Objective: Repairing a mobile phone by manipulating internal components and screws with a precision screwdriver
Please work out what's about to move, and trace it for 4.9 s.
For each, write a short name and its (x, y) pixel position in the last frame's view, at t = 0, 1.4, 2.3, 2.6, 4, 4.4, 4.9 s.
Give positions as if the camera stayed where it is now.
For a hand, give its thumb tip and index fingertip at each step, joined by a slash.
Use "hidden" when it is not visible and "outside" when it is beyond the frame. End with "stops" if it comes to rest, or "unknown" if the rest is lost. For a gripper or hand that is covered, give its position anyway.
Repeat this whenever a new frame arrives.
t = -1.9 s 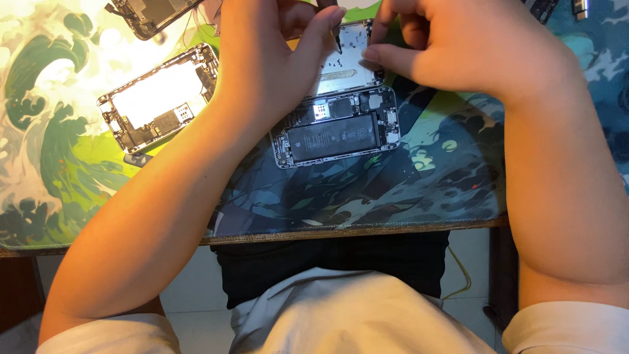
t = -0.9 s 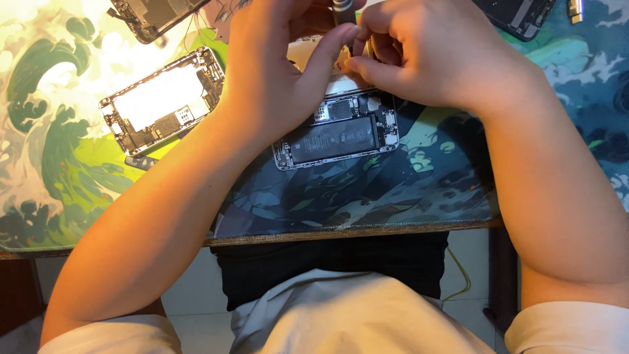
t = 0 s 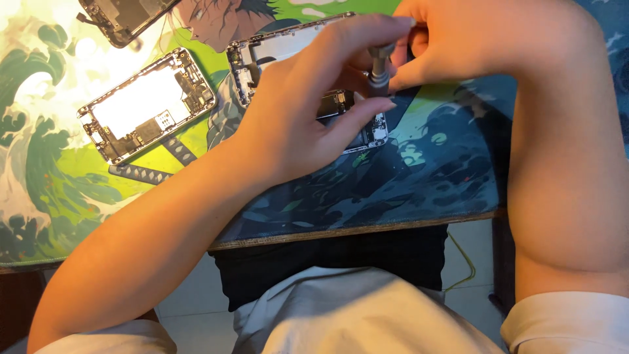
silver precision screwdriver: (379, 71) (388, 81) (391, 102) (399, 87) (380, 56) (297, 7) (322, 6)
left hand: (387, 98)/(394, 31) (391, 108)/(409, 47) (402, 97)/(409, 104) (400, 102)/(428, 49) (381, 75)/(387, 18) outside (319, 7)/outside
right hand: (393, 77)/(402, 68) (400, 79)/(394, 57) (406, 81)/(409, 72) (411, 74)/(400, 60) (387, 81)/(405, 70) (367, 70)/(397, 56) (355, 46)/(360, 29)

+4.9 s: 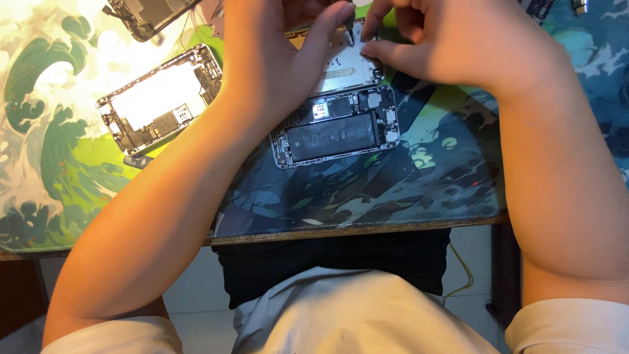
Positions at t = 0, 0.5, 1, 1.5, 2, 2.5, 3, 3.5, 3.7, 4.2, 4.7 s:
silver precision screwdriver: (345, 10) (348, 6) (346, 1) (349, 1) (343, 4) (389, 63) (406, 85) (406, 85) (408, 85) hidden hidden
left hand: (342, 11)/outside (343, 12)/outside (347, 16)/outside (350, 16)/outside (345, 24)/outside (399, 83)/(410, 26) (408, 108)/(427, 51) (412, 110)/(431, 55) (411, 109)/(431, 57) (435, 130)/(426, 133) (423, 119)/(444, 125)
right hand: (371, 50)/(376, 34) (362, 52)/(370, 41) (365, 56)/(374, 39) (362, 61)/(375, 43) (392, 65)/(412, 53) (394, 83)/(418, 85) (410, 79)/(402, 65) (412, 81)/(398, 61) (416, 83)/(398, 67) (411, 84)/(413, 83) (410, 85)/(416, 81)

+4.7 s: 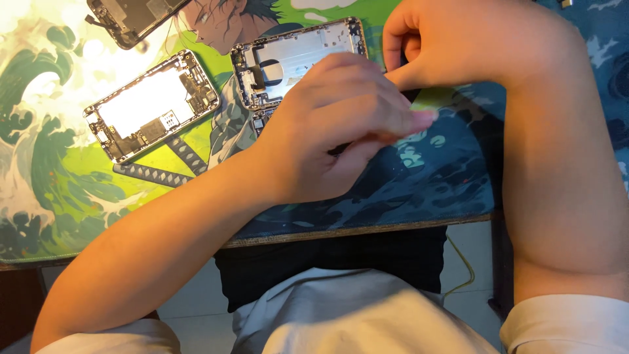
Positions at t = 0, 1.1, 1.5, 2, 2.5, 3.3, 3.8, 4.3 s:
silver precision screwdriver: hidden (299, 24) (307, 18) (299, 19) (311, 21) (321, 20) (320, 19) (354, 51)
left hand: (402, 119)/(423, 125) (297, 11)/(292, 16) (310, 18)/(291, 16) (296, 6)/(292, 4) (314, 18)/(296, 42) (322, 22)/(301, 1) (328, 32)/(302, 3) (360, 78)/(355, 16)
right hand: (396, 84)/(402, 80) (366, 76)/(393, 55) (340, 70)/(346, 46) (336, 52)/(344, 40) (356, 41)/(399, 36) (342, 63)/(353, 54) (354, 55)/(360, 39) (374, 94)/(411, 86)

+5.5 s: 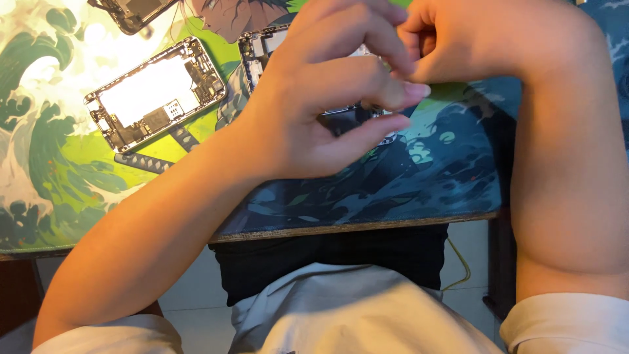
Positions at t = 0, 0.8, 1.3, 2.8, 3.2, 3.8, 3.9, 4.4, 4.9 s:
silver precision screwdriver: (378, 103) (316, 23) (315, 8) (329, 0) (337, 4) (406, 104) (406, 105) (403, 118) hidden
left hand: (407, 102)/(399, 104) (324, 12)/outside (318, 11)/(304, 26) (335, 17)/outside (349, 31)/outside (399, 129)/(432, 74) (398, 131)/(435, 76) (412, 134)/(443, 94) (425, 155)/(436, 158)
right hand: (411, 81)/(421, 79) (385, 91)/(431, 75) (347, 74)/(352, 47) (347, 52)/(354, 39) (387, 47)/(400, 52) (421, 58)/(413, 66) (425, 53)/(409, 66) (419, 67)/(404, 66) (404, 81)/(413, 67)

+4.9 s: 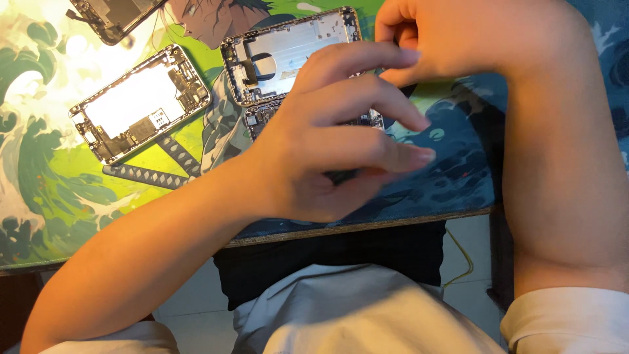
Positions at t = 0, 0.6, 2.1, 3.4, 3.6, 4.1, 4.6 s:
silver precision screwdriver: hidden hidden (292, 8) (310, 12) (312, 12) (310, 8) (312, 14)
left hand: (406, 156)/(418, 158) (395, 123)/(446, 112) outside (305, 12)/outside (306, 13)/outside (315, 13)/outside (329, 41)/(299, 11)
right hand: (391, 79)/(399, 64) (387, 83)/(395, 66) (359, 21)/(407, 27) (335, 47)/(340, 34) (335, 49)/(340, 36) (335, 52)/(341, 39) (365, 58)/(378, 36)

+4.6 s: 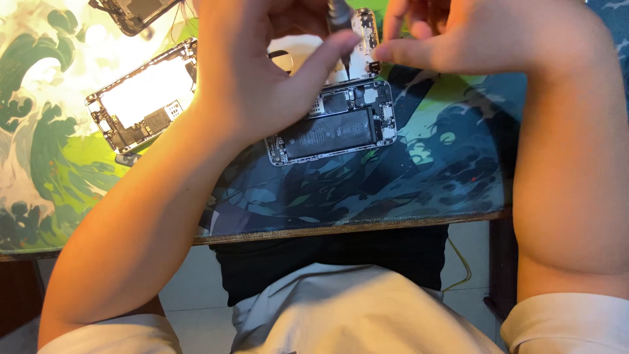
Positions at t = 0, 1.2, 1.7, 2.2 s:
silver precision screwdriver: (339, 16) (361, 79) (378, 101) (379, 89)
left hand: (353, 42)/(327, 12) (393, 88)/(373, 72) (402, 95)/(377, 101) (372, 85)/(388, 89)
right hand: (382, 61)/(395, 40) (392, 76)/(409, 73) (397, 75)/(407, 72) (396, 76)/(408, 68)

